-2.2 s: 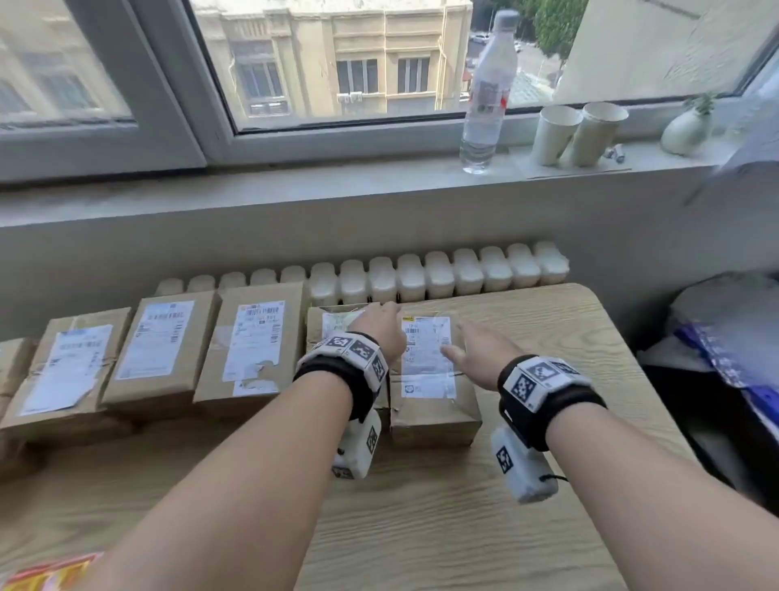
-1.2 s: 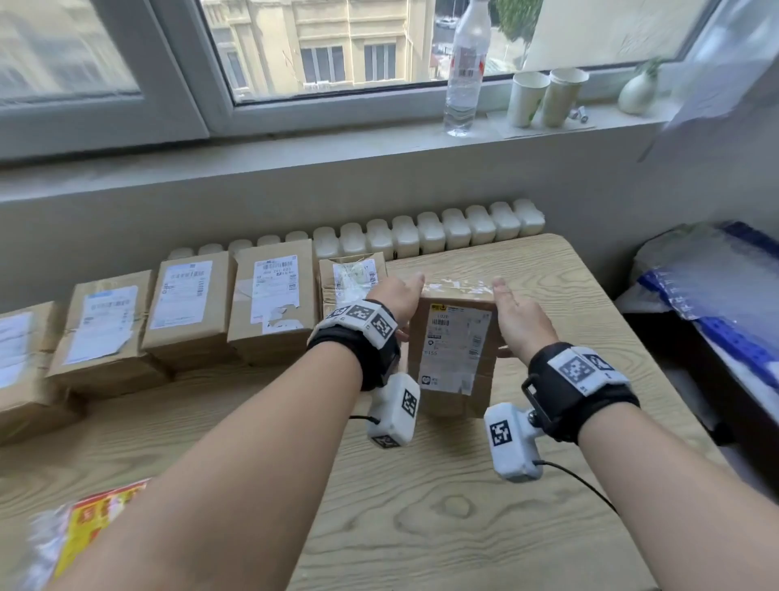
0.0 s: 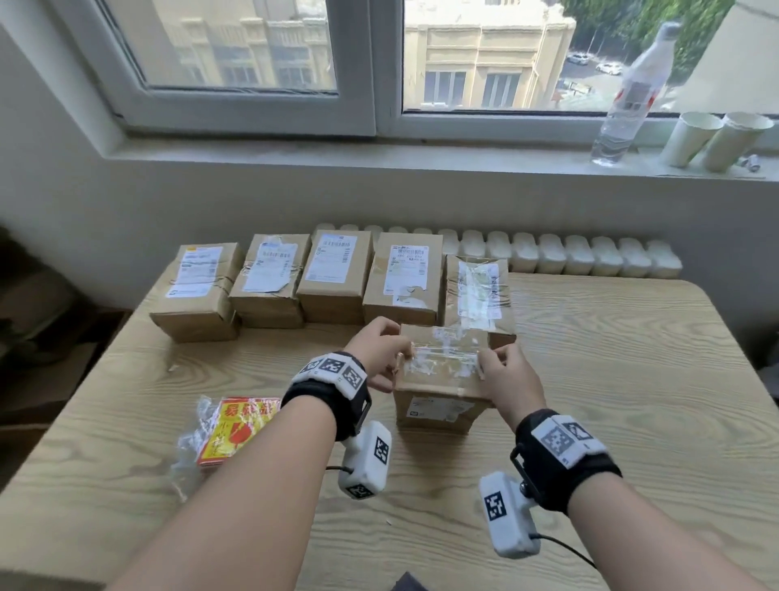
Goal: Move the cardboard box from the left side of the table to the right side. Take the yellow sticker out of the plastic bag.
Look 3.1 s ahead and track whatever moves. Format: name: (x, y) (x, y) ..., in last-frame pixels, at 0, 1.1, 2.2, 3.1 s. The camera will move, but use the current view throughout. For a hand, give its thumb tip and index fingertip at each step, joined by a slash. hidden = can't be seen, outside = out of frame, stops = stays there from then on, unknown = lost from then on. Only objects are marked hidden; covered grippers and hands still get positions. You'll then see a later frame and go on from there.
cardboard box with white label: (442, 378) (460, 369) stops
clear plastic bag of yellow stickers: (229, 434) (229, 434) (250, 350) (254, 370)
left hand: (409, 351)/(406, 332) (211, 413)/(207, 399) (236, 351)/(247, 334) (212, 367)/(210, 352)
right hand: (481, 348)/(484, 360) (291, 419)/(298, 420) (266, 325)/(273, 351) (320, 344)/(316, 351)

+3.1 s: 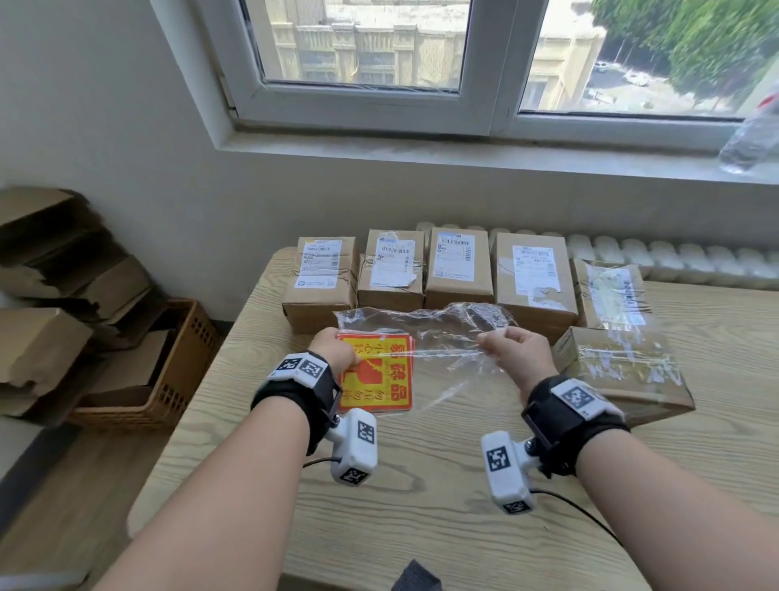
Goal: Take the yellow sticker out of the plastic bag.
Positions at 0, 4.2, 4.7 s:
clear plastic bag of yellow stickers: (408, 363) (376, 414) (381, 416)
yellow fragile sticker: hidden (422, 399) (436, 384)
left hand: (361, 359)/(350, 344) (316, 406)/(314, 405) (380, 360)/(384, 348)
right hand: (481, 340)/(479, 347) (442, 402)/(440, 391) (447, 373)/(442, 365)

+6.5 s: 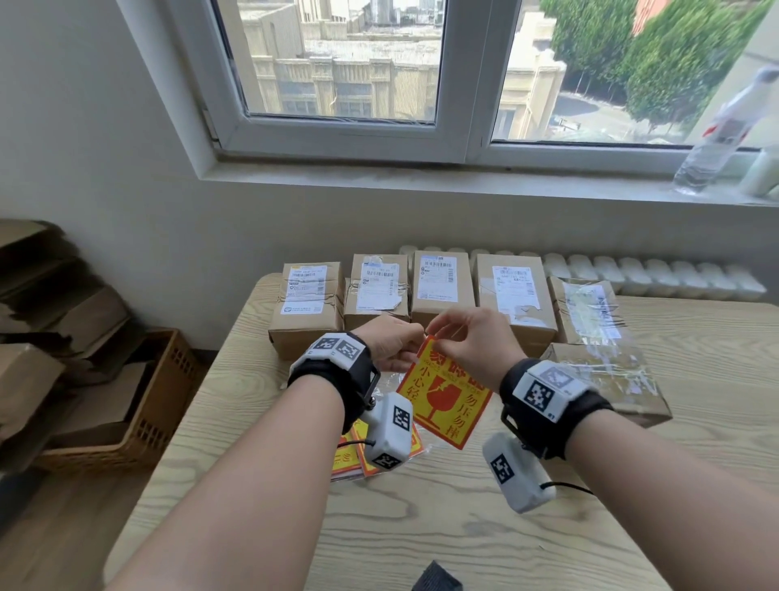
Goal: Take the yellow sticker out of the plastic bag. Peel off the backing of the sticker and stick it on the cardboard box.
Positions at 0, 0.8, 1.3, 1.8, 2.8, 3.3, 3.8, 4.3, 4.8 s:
yellow fragile sticker: (444, 392) (425, 382) (436, 374) (408, 400) (520, 382) (607, 336) (617, 369) (608, 370) (605, 374)
white backing paper: hidden hidden (341, 379) (299, 389) (283, 393) stops
left hand: (423, 342)/(424, 345) (390, 359)/(414, 349) (300, 384)/(311, 376) (285, 416)/(277, 413) (496, 348)/(491, 350) (572, 332)/(568, 325) (587, 375)/(583, 361) (584, 379)/(574, 356) (599, 401)/(571, 343)
right hand: (434, 339)/(427, 334) (436, 333)/(432, 333) (444, 343)/(440, 326) (412, 367)/(404, 354) (515, 342)/(505, 320) (647, 348)/(651, 329) (649, 389)/(643, 370) (643, 389)/(638, 364) (619, 410)/(626, 347)

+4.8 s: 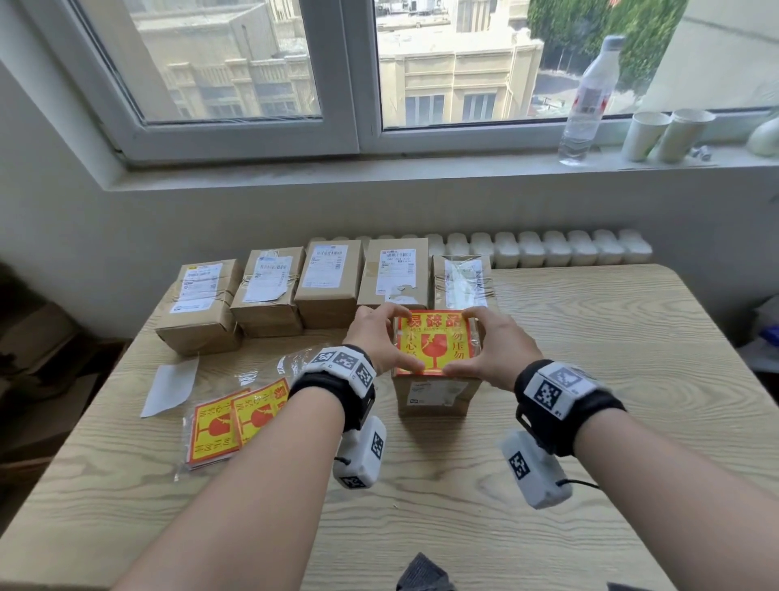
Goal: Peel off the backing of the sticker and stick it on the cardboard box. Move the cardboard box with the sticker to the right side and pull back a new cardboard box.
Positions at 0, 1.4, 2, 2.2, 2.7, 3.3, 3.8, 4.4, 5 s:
cardboard box with white label: (435, 372) (457, 389) (471, 397) (470, 398) (537, 369) (550, 290) (538, 293) (551, 290) (551, 290)
small taped cardboard box: (464, 284) (464, 284) (464, 284) (464, 284) (464, 284) (464, 284) (464, 284) (467, 293) (478, 343)
yellow fragile sticker: (435, 341) (456, 365) (470, 378) (469, 376) (553, 328) (566, 253) (553, 258) stops
left hand: (424, 367)/(410, 316) (426, 360)/(439, 315) (438, 357)/(445, 345) (438, 349)/(435, 352) (499, 318)/(502, 323) (535, 254)/(533, 246) (524, 261)/(516, 249) (465, 288)/(455, 281) (447, 328)/(451, 326)
right hand: (438, 373)/(459, 315) (473, 376)/(481, 321) (489, 360)/(492, 352) (505, 352)/(501, 371) (587, 311)/(583, 348) (592, 251)/(583, 261) (580, 258)/(579, 260) (492, 295)/(489, 284) (493, 335)/(508, 343)

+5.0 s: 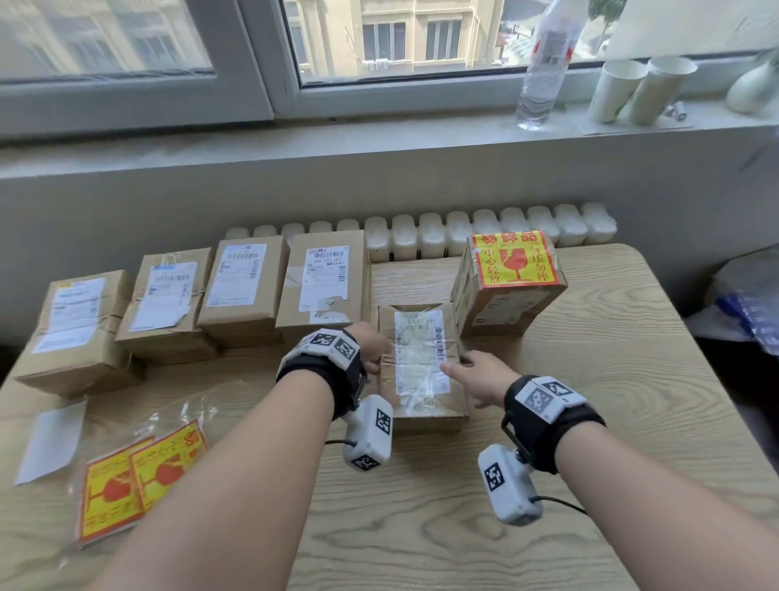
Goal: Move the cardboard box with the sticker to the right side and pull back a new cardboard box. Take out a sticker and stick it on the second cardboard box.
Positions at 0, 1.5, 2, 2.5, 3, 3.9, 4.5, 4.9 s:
small taped cardboard box: (421, 366) (346, 427) (347, 414) (347, 414) (347, 414) (347, 414) hidden hidden
clear plastic bag of yellow stickers: (146, 473) (146, 473) (146, 473) (146, 473) (156, 470) (110, 479) (73, 530) (73, 530)
yellow fragile sticker: (169, 465) (169, 465) (169, 465) (169, 465) (178, 468) (202, 391) (185, 445) (190, 448)
left hand: (384, 351)/(387, 352) (302, 412)/(308, 415) (241, 409)/(259, 404) (90, 434)/(108, 428) (127, 452)/(146, 444) (137, 409)/(128, 414) (155, 385)/(159, 386) (156, 386)/(162, 391)
right hand: (437, 361)/(456, 360) (391, 395)/(392, 403) (337, 348)/(341, 330) (239, 389)/(221, 396) (217, 448)/(208, 445) (229, 363)/(211, 375) (176, 411)/(171, 420) (176, 415)/(169, 425)

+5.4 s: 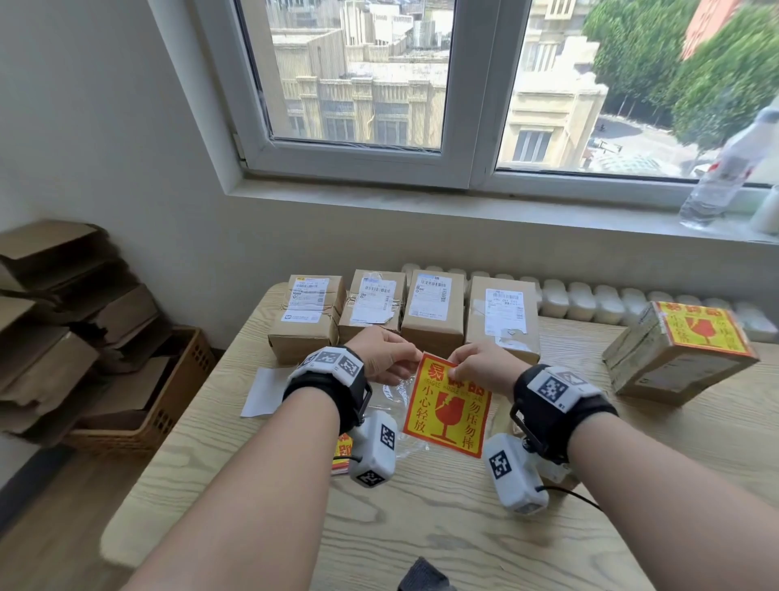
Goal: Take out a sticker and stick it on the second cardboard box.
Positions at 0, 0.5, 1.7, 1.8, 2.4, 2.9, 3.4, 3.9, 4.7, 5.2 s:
yellow fragile sticker: (448, 405) (451, 406) (445, 391) (440, 395) (438, 385) (424, 347) (434, 347) (401, 354) (363, 353) (396, 351)
white backing paper: hidden hidden hidden hidden hidden hidden (412, 336) (345, 354) (305, 382) (253, 367)
left hand: (419, 355)/(420, 362) (425, 352)/(426, 359) (414, 350)/(421, 357) (414, 350)/(419, 355) (431, 358)/(434, 343) (418, 345)/(417, 330) (425, 360)/(420, 334) (333, 365)/(333, 343) (295, 384)/(290, 383) (393, 330)/(389, 330)
right hand: (447, 372)/(441, 379) (447, 374)/(441, 380) (432, 360)/(422, 353) (433, 357)/(427, 351) (435, 352)/(436, 349) (440, 348)/(449, 330) (421, 358)/(428, 330) (421, 361)/(424, 328) (393, 351)/(396, 330) (419, 335)/(415, 322)

